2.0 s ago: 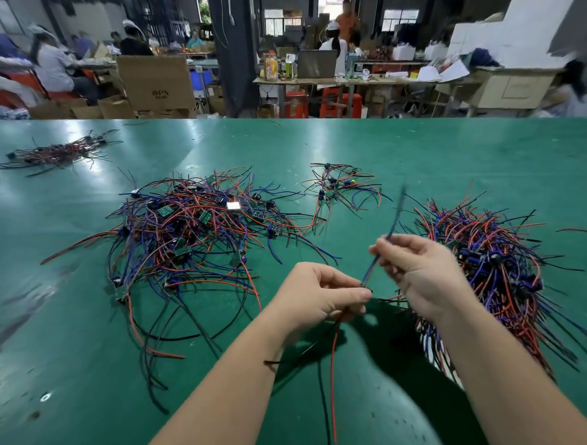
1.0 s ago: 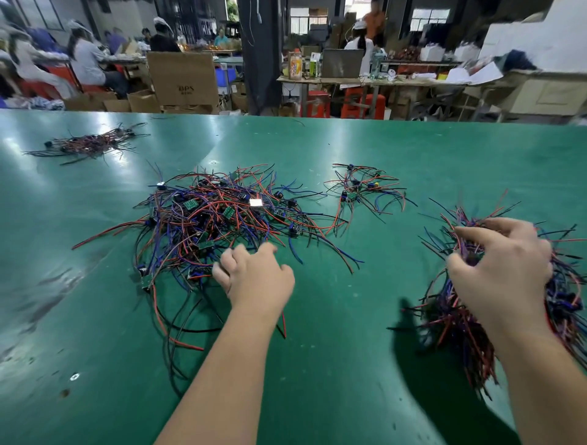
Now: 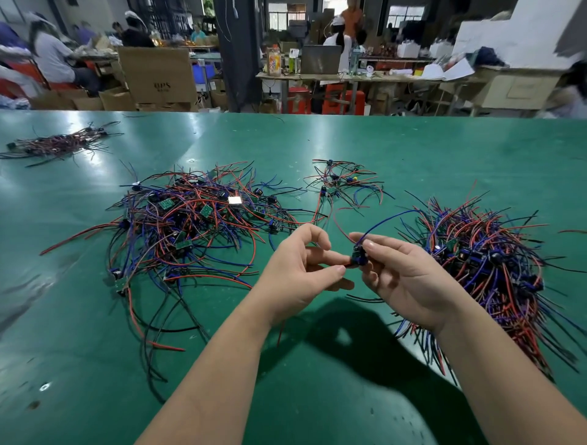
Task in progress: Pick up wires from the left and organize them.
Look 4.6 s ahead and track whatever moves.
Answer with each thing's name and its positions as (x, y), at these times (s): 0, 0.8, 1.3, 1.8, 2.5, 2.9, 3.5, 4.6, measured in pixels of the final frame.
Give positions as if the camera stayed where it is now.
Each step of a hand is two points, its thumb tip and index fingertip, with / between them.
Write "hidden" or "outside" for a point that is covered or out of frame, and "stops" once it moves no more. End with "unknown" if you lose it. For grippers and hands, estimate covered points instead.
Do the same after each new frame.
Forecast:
small circuit board with red, black and blue wires: (359, 256) (358, 297) (358, 311) (334, 234) (354, 247) (375, 263) (338, 246) hidden
left hand: (338, 269)/(325, 252) (364, 293)/(358, 280) (370, 298)/(376, 294) (342, 238)/(329, 247) (361, 254)/(359, 244) (385, 271)/(382, 260) (348, 249)/(340, 235) (291, 275)/(301, 261)
right hand: (364, 247)/(349, 239) (388, 229)/(387, 234) (436, 222)/(421, 221) (354, 241)/(327, 253) (361, 241)/(356, 249) (445, 205)/(442, 209) (347, 244)/(339, 258) (391, 245)/(387, 243)

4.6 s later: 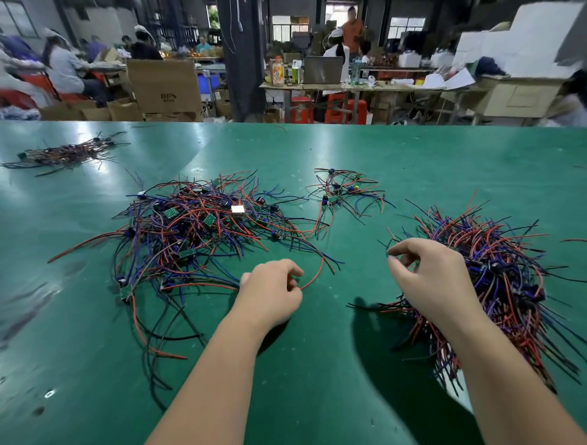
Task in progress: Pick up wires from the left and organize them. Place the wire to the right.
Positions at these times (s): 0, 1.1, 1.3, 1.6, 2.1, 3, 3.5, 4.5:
small circuit board with red, black and blue wires: (303, 285) (274, 237) (280, 245) (290, 241) (297, 243) (316, 248) (307, 236) (331, 248)
left hand: (292, 284)/(303, 270) (268, 240)/(263, 232) (276, 235)/(279, 236) (288, 232)/(293, 239) (297, 238)/(295, 238) (320, 244)/(324, 253) (294, 248)/(304, 252) (335, 257)/(335, 237)
right hand: (391, 255)/(387, 253) (300, 240)/(299, 244) (297, 237)/(299, 238) (295, 257)/(296, 256) (306, 261)/(306, 262) (315, 236)/(315, 241) (306, 230)/(308, 223) (343, 245)/(332, 257)

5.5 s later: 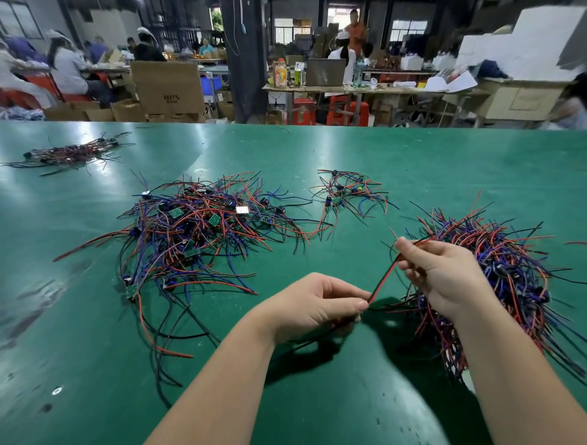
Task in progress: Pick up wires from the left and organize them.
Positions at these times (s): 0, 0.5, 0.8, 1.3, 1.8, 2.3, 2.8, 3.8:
small circuit board with red, black and blue wires: (360, 312) (332, 255) (314, 237) (363, 281) (357, 317) (369, 252) hidden hidden
left hand: (364, 305)/(373, 301) (330, 248)/(324, 244) (320, 238)/(307, 241) (364, 268)/(360, 264) (370, 309)/(361, 308) (335, 246)/(339, 264) (249, 272)/(238, 271) (205, 210)/(200, 197)
right hand: (395, 240)/(398, 248) (422, 227)/(415, 224) (342, 275)/(321, 286) (359, 262)/(361, 272) (471, 225)/(468, 219) (357, 254)/(363, 247) (414, 244)/(427, 216) (398, 248)/(394, 235)

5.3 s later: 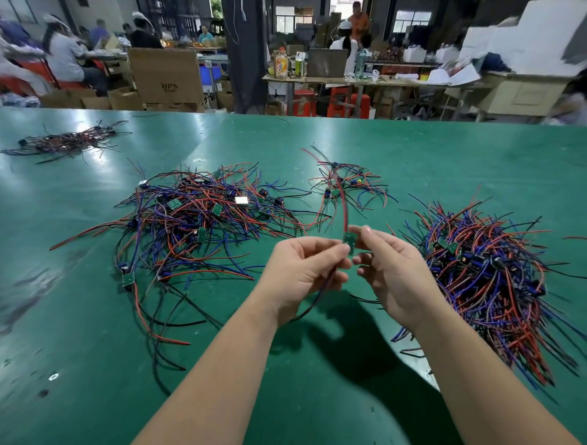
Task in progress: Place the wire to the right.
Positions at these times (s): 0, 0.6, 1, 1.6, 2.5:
small circuit board with red, black and blue wires: (349, 241) (351, 263) (352, 265) (309, 221) (385, 273)
left hand: (347, 250)/(346, 251) (358, 254)/(342, 251) (362, 273)/(357, 274) (308, 216)/(338, 222) (319, 226)/(329, 242)
right hand: (358, 231)/(346, 233) (354, 242)/(357, 248) (365, 243)/(367, 248) (401, 250)/(397, 231) (376, 260)/(386, 258)

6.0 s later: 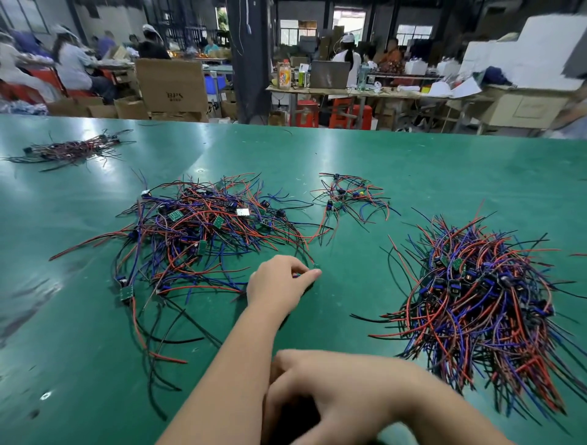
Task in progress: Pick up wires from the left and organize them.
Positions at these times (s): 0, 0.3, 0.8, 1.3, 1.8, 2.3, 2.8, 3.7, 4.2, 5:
small circuit board with red, black and blue wires: (299, 273) (330, 257) (352, 280) (359, 266) (359, 298) (329, 244) (385, 269) (340, 286) (389, 250) hidden
left hand: (323, 266)/(310, 277) (328, 261)/(326, 252) (351, 288)/(350, 288) (360, 267)/(370, 279) (367, 308)/(371, 315) (326, 243)/(335, 239) (369, 288)/(376, 269) (354, 274)/(347, 283) (339, 249)/(342, 264) (196, 261)/(190, 250)
right hand: (282, 444)/(266, 431) (349, 244)/(343, 257) (344, 274)/(347, 266) (361, 260)/(363, 250) (408, 235)/(401, 234) (366, 270)/(359, 251) (381, 248)/(376, 247) (448, 223)/(458, 221) (381, 257)/(378, 241) (393, 256)/(388, 242)

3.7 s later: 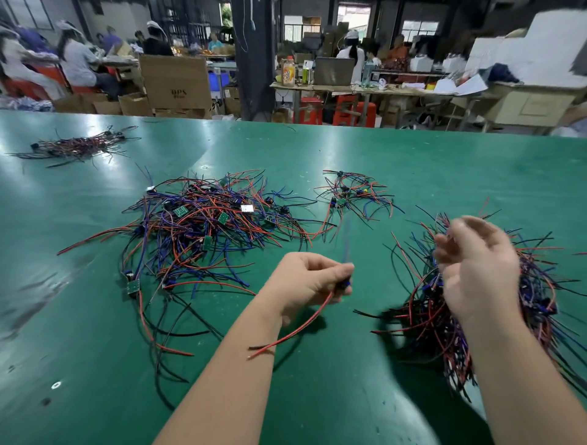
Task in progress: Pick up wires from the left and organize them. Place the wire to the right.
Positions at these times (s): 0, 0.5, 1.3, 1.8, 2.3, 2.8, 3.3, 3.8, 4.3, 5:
small circuit board with red, black and blue wires: (343, 283) (392, 247) hidden hidden hidden hidden hidden hidden hidden hidden
small circuit board with red, black and blue wires: hidden hidden hidden (183, 237) (391, 238) (396, 242) (364, 249) (349, 247) (365, 268) (368, 316)
left hand: (357, 271)/(350, 279) (342, 246)/(346, 261) (200, 257)/(195, 246) (188, 224)/(188, 225) (375, 267)/(397, 253) (347, 246)/(362, 243) (371, 253)/(374, 250) (343, 235)/(362, 246) (364, 248)/(371, 271) (369, 309)/(383, 299)
right hand: (452, 221)/(462, 218) (385, 254)/(382, 237) (396, 253)/(391, 239) (390, 258)/(382, 247) (400, 227)/(384, 231) (400, 237)/(395, 227) (369, 254)/(366, 237) (366, 252)/(364, 250) (373, 249)/(370, 256) (464, 222)/(458, 222)

